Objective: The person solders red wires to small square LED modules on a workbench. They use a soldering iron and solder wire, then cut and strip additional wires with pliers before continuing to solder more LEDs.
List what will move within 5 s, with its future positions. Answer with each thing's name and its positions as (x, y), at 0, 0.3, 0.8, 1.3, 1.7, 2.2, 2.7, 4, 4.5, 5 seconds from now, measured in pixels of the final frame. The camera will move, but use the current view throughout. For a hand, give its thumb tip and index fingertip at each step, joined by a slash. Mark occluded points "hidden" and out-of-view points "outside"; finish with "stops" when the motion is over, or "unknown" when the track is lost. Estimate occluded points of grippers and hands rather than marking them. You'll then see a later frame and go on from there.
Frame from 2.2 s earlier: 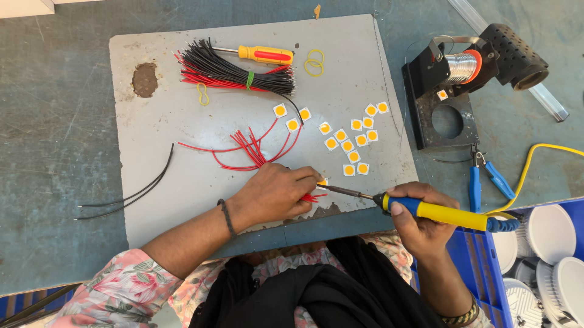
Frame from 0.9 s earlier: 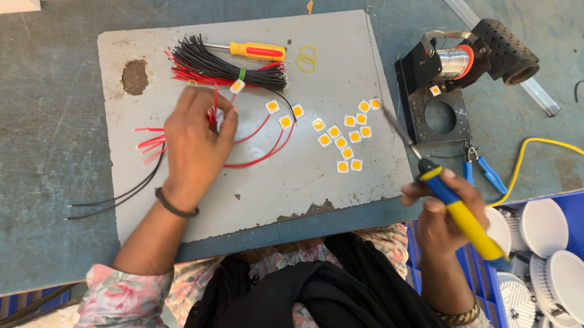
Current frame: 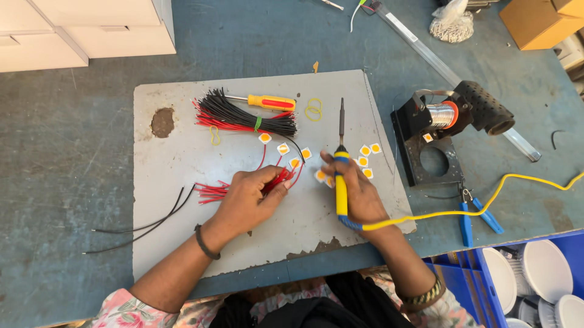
yellow and blue soldering iron: (341, 173) (360, 223) (355, 225) (351, 223) (354, 224) (347, 221) (390, 235) (429, 251) (421, 250) (430, 247)
loose bunch of red wires: (245, 187) (251, 199) (260, 208) (260, 206) (257, 206) (259, 206) (263, 206) (267, 203) stops
square white and yellow LED module: (326, 209) (327, 226) stops
left hand: (287, 184)/(284, 178) (298, 213)/(298, 203) (302, 236)/(303, 223) (301, 234)/(298, 227) (303, 233)/(302, 225) (303, 241)/(304, 230) (306, 239)/(309, 226) stops
right hand: (336, 181)/(338, 160) (339, 229)/(348, 220) (331, 238)/(342, 224) (329, 238)/(340, 226) (328, 238)/(341, 224) (326, 233)/(335, 219) (374, 237)/(377, 219) (408, 243)/(405, 235) (398, 240)/(395, 233) (409, 238)/(406, 230)

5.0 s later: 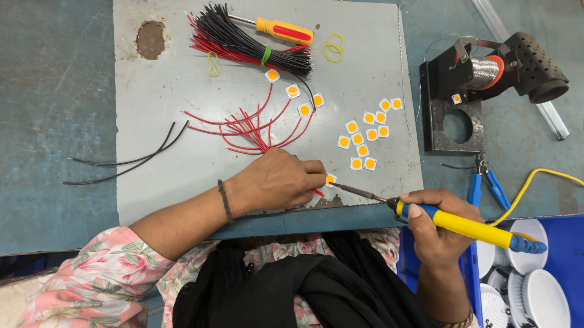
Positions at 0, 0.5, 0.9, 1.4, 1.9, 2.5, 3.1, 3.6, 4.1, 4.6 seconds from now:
yellow and blue soldering iron: (434, 216) (441, 201) (420, 188) (380, 174) (364, 169) (350, 172) (371, 182) (453, 225) (415, 215) (418, 216)
loose bunch of red wires: (267, 152) (262, 150) (243, 138) (251, 149) (252, 153) (256, 153) (259, 154) stops
square white and yellow LED module: (330, 179) (332, 156) (324, 131) (324, 169) (308, 208) (313, 211) (316, 208) stops
square white and yellow LED module: (356, 163) (356, 163) (356, 163) (348, 164) (339, 169) (329, 173) stops
left hand: (309, 195)/(310, 184) (305, 172)/(306, 158) (296, 143)/(296, 131) (297, 161)/(306, 149) (303, 179)/(303, 173) (306, 187)/(312, 173) (306, 188)/(316, 172) (305, 189)/(305, 177) stops
right hand: (414, 205)/(412, 196) (435, 212)/(438, 183) (411, 197)/(420, 170) (361, 174)/(371, 162) (337, 180)/(355, 158) (335, 183)/(342, 165) (351, 181)/(359, 164) (437, 215)/(437, 198) (395, 202)/(393, 196) (397, 202)/(396, 197)

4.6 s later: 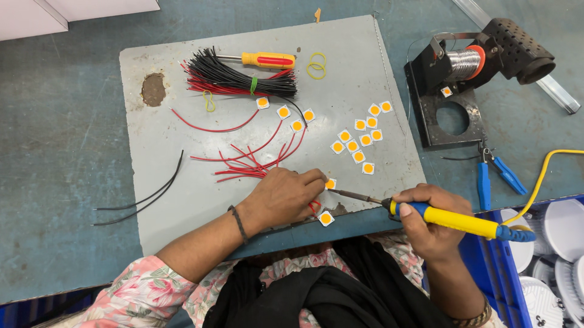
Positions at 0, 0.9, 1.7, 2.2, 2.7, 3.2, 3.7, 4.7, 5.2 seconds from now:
yellow and blue soldering iron: (426, 213) (425, 213) (444, 196) (410, 172) (359, 160) (360, 178) (360, 181) (452, 221) (439, 220)
loose bunch of red wires: (266, 173) (265, 174) (222, 156) (139, 24) (262, 198) (264, 199) (269, 189) stops
square white and yellow LED module: (326, 218) (327, 218) (296, 178) (226, 203) stops
square white and yellow LED module: (330, 184) (330, 184) (269, 93) (268, 104) stops
square white and yellow LED module: (338, 147) (338, 147) (338, 147) (338, 147) (334, 169) (335, 185) stops
left hand: (312, 202)/(313, 190) (315, 203)/(312, 191) (269, 126)/(267, 129) outside (310, 185)/(307, 173) (316, 198)/(314, 193) (322, 205)/(321, 192) (321, 206)/(327, 186) (320, 207)/(326, 188)
right hand: (402, 202)/(401, 196) (402, 202)/(401, 195) (428, 189)/(431, 172) (392, 169)/(401, 151) (346, 173)/(346, 155) (339, 192)/(347, 173) (338, 196)/(346, 176) (441, 216)/(435, 205) (421, 211)/(417, 204)

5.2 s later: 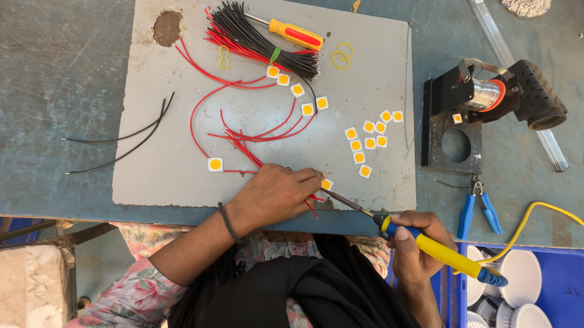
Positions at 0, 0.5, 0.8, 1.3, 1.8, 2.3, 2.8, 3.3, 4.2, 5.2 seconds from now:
yellow and blue soldering iron: (418, 239) (428, 237) (420, 233) (420, 235) (420, 236) (426, 216) (369, 192) (354, 190) (367, 198) (417, 238)
loose bunch of red wires: (262, 168) (262, 167) (262, 167) (261, 167) (260, 167) (248, 162) (265, 172) (260, 170) (259, 165) (262, 165)
square white and yellow LED module: (327, 184) (327, 184) (327, 184) (327, 184) (327, 184) (295, 112) (325, 143) stops
square white and yellow LED module: (365, 171) (365, 171) (365, 171) (365, 171) (365, 171) (365, 171) (341, 180) (328, 186) stops
left hand: (306, 198)/(317, 181) (307, 197)/(315, 183) (308, 197)/(313, 183) (309, 198)/(313, 187) (310, 199)/(313, 186) (294, 159)/(292, 144) (308, 185)/(309, 178) (310, 192)/(306, 182) (307, 202)/(316, 183) (309, 201)/(316, 186)
right hand: (403, 226)/(400, 219) (415, 225)/(411, 217) (406, 221)/(403, 214) (406, 222)/(404, 217) (407, 224)/(404, 218) (415, 226)/(422, 197) (346, 195)/(362, 183) (327, 193)/(346, 179) (344, 195)/(359, 178) (399, 229)/(401, 219)

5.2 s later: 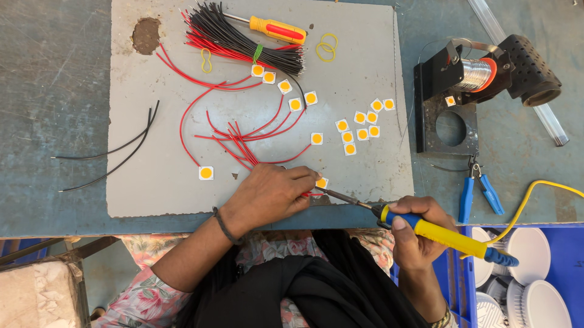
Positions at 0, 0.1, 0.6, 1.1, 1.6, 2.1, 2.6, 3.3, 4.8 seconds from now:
yellow and blue soldering iron: (417, 226) (417, 226) (410, 228) (416, 225) (412, 223) (428, 221) (415, 221) (430, 204) (352, 178)
square white and yellow LED module: (349, 149) (349, 149) (349, 149) (349, 149) (349, 149) (349, 149) (349, 149) (349, 149) (324, 179)
left hand: (307, 198)/(312, 182) (306, 197)/(311, 183) (307, 198)/(313, 180) (308, 196)/(314, 179) (308, 196)/(314, 181) (308, 196)/(312, 181) (308, 197)/(310, 186) (307, 196)/(308, 186) (300, 191)/(298, 182)
right hand: (399, 218)/(400, 207) (398, 218)/(400, 207) (390, 218)/(392, 209) (395, 216)/(397, 207) (391, 215)/(394, 205) (409, 214)/(410, 203) (396, 213)/(396, 204) (418, 203)/(421, 181) (326, 188)/(341, 166)

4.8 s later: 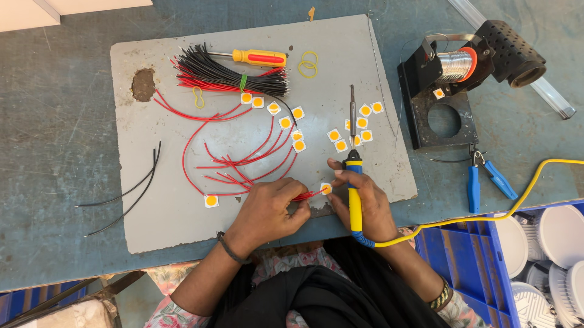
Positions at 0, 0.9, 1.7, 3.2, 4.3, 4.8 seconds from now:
yellow and blue soldering iron: (354, 183) (376, 195) (424, 222) (369, 144) (355, 178) (343, 177)
square white and yellow LED module: (326, 189) (324, 191) (324, 191) (306, 143) stops
square white and yellow LED module: (340, 146) (340, 146) (340, 146) (340, 146) (327, 185) (323, 185)
left hand: (305, 204)/(301, 196) (310, 207)/(316, 188) (313, 205)/(317, 187) (298, 178)/(294, 162) (309, 201)/(307, 195) (308, 198)/(305, 194)
right hand: (331, 197)/(340, 174) (356, 194)/(361, 175) (408, 215)/(402, 205) (356, 157)/(356, 139) (333, 191)/(341, 172) (325, 192)/(330, 171)

